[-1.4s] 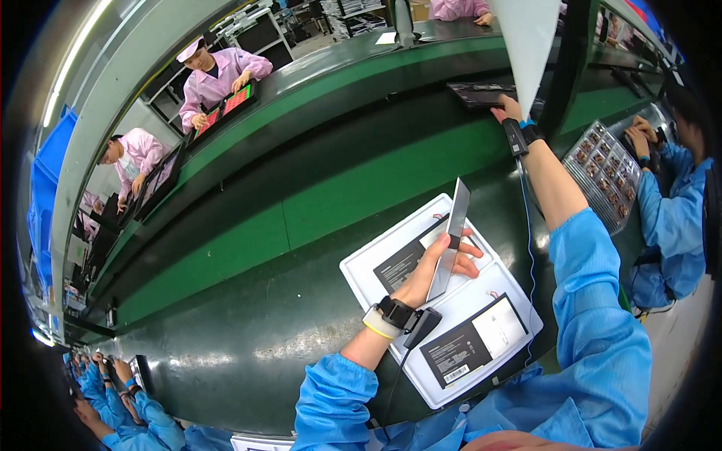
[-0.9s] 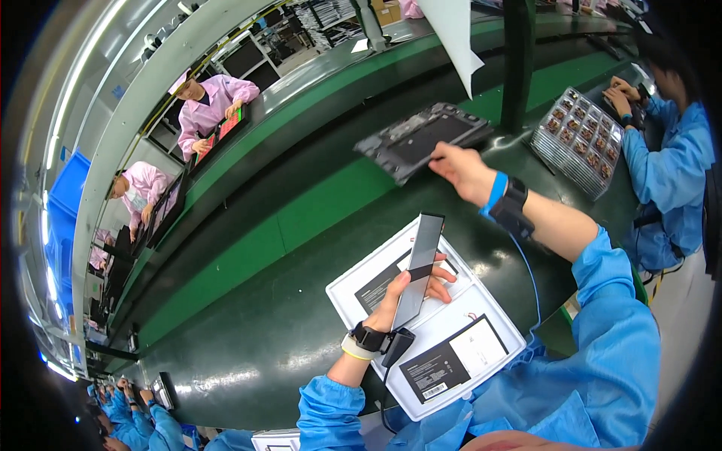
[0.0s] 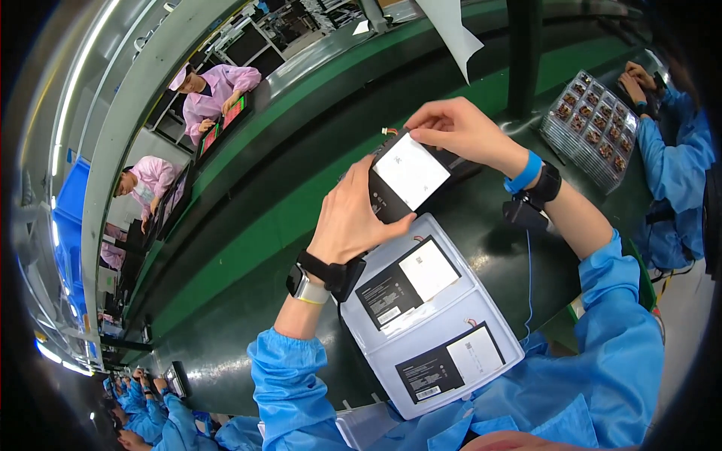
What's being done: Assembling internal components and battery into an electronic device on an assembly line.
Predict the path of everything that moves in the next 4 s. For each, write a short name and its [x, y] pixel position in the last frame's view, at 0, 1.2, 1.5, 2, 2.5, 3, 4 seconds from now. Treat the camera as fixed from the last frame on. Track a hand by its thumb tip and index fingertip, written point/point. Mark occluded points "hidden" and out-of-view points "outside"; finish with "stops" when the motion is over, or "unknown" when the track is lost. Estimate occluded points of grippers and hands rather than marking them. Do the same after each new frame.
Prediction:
dark gray tablet chassis: [434, 169] [434, 169] [434, 169] [387, 167] [385, 166] [392, 166] [392, 169]
flat black battery with white label: [397, 180] [418, 135] [415, 158] [405, 175] stops
left hand: [407, 216]/[376, 156] [404, 154]/[400, 156] [403, 173]/[391, 161] [379, 234]/[346, 173] [374, 230]/[356, 168] [376, 233]/[357, 172] [376, 233]/[359, 176]
right hand: [416, 131]/[414, 130] [441, 96]/[444, 95] [432, 117]/[437, 115] [432, 133]/[436, 129] [431, 137]/[435, 131] [436, 152]/[426, 131] [458, 193]/[430, 146]

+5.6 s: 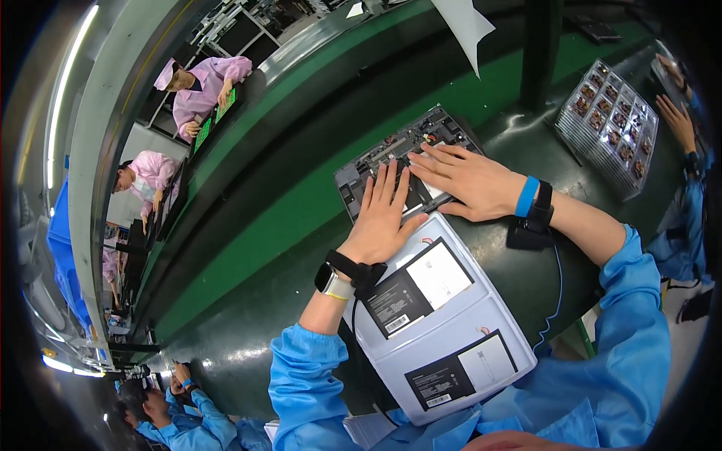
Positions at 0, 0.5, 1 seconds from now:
right hand: [443, 208]/[419, 165] [446, 204]/[437, 151] [474, 193]/[473, 133]

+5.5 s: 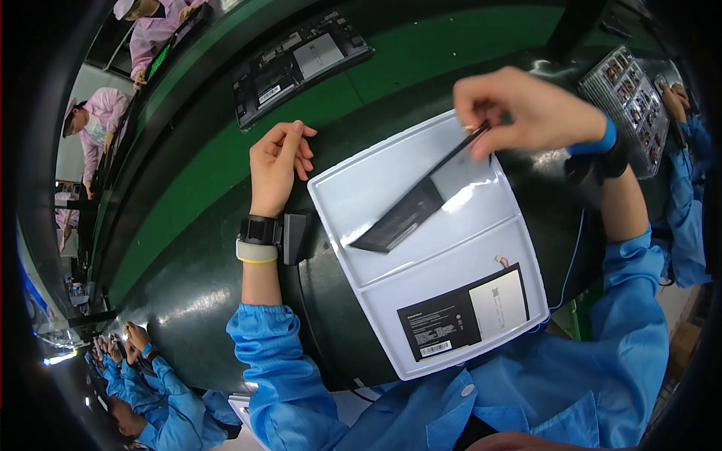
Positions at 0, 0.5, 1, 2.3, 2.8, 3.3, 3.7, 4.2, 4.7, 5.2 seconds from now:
flat black battery with white label: [420, 197] [544, 105] [418, 239] stops
flat black battery with white label: [464, 313] [464, 313] [485, 279] hidden hidden hidden hidden hidden [532, 111] [532, 111]
white plastic battery tray: [429, 248] [432, 241] [422, 219] outside outside [397, 441] [401, 439] [391, 445] stops
white plastic tray with two batteries: [243, 410] [243, 410] [243, 410] [243, 410] [243, 410] [243, 410] [243, 410] [243, 410] [299, 435] [292, 439]
left hand: [298, 123]/[312, 135] [329, 148]/[329, 137] [298, 174]/[293, 161] outside outside [353, 447]/[351, 450] [361, 445]/[359, 446] outside/[305, 444] outside/[302, 447] outside
right hand: [482, 171]/[477, 126] [559, 50]/[558, 51] [521, 281]/[495, 235] unknown

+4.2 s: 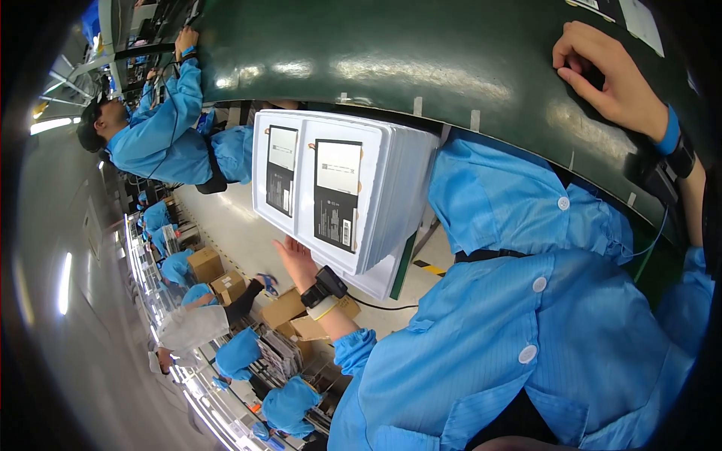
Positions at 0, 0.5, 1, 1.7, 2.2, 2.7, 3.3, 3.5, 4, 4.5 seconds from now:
white plastic tray with two batteries: [316, 184] [307, 186] [289, 192] [340, 45] [412, 11] outside stops
left hand: [280, 236]/[289, 230] [280, 230]/[285, 228] [254, 237]/[252, 223] [256, 46]/[263, 34] outside [585, 16]/outside [598, 16]/outside [602, 30]/outside [625, 16]/outside [632, 24]/[619, 6]
right hand: [571, 73]/[571, 66] [565, 73]/[569, 66] [568, 77]/[570, 72] [564, 76]/[566, 66] [560, 91]/[564, 79] [550, 96]/[553, 81] [556, 91]/[562, 77] [600, 55]/[605, 47] unknown

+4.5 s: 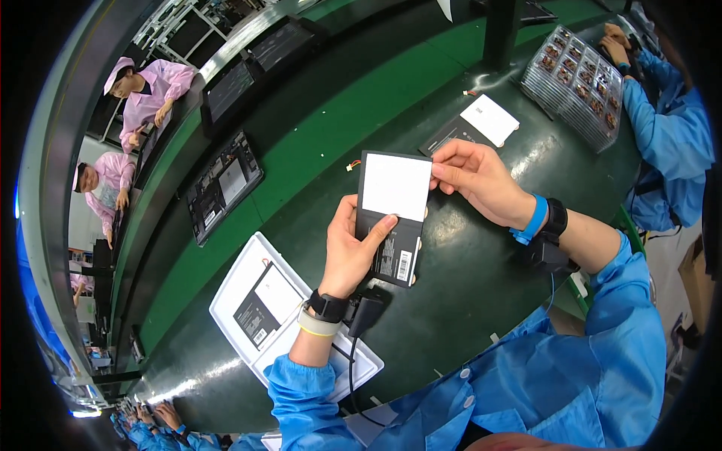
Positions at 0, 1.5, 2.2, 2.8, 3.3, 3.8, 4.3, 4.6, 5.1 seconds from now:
flat black battery with white label: [391, 216] [392, 220] [386, 210] [402, 208] [382, 205] [384, 208] [342, 209] [348, 208] [336, 212]
tan adhesive backing strips: hidden [420, 207] [401, 183] [415, 190] [408, 197] [402, 204] [396, 211] [381, 218] [418, 153]
left hand: [393, 216]/[376, 205] [419, 233]/[364, 181] [393, 216]/[363, 174] [421, 221]/[366, 172] [407, 214]/[343, 177] [415, 220]/[345, 176] [342, 205]/[307, 181] [358, 204]/[310, 185] [288, 206]/[342, 171]
right hand: [436, 170]/[429, 166] [424, 205]/[422, 202] [427, 174]/[424, 173] [427, 186]/[427, 181] [421, 222]/[415, 213] [422, 228]/[417, 222] [427, 207]/[424, 200] [417, 239]/[416, 233] [440, 153]/[443, 149]

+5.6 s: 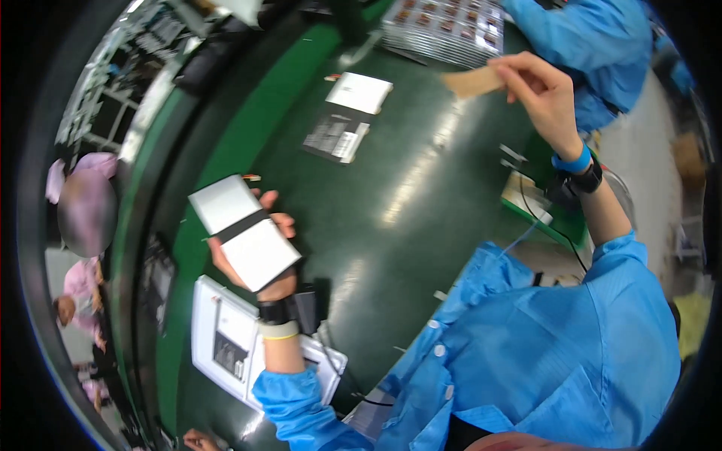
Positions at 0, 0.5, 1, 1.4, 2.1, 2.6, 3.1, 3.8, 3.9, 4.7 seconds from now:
flat black battery with white label: [244, 230] [243, 233] [251, 232] [259, 226] [275, 223] [278, 218] [279, 216] [154, 265] [152, 268] [228, 197]
tan adhesive backing strips: [473, 81] [532, 160] hidden hidden hidden hidden hidden hidden hidden hidden
dark gray tablet chassis: hidden hidden [316, 3] [316, 3] outside [323, 24] [300, 21] [248, 194] [248, 203] [268, 197]
left hand: [208, 239]/[248, 188] [209, 239]/[244, 190] [217, 239]/[256, 192] [229, 232]/[265, 187] [253, 232]/[284, 193] [263, 225]/[277, 182] [262, 223]/[281, 183] [126, 291]/[152, 213] [122, 293]/[148, 218] [260, 218]/[178, 174]
right hand: [500, 75]/[491, 64] [558, 143]/[556, 140] [492, 108]/[497, 110] [300, 136]/[301, 154] [291, 19]/[324, 3] [319, 11]/[319, 12] [307, 23]/[307, 18] [259, 232]/[269, 217] [261, 248]/[270, 232] [199, 147]/[202, 139]

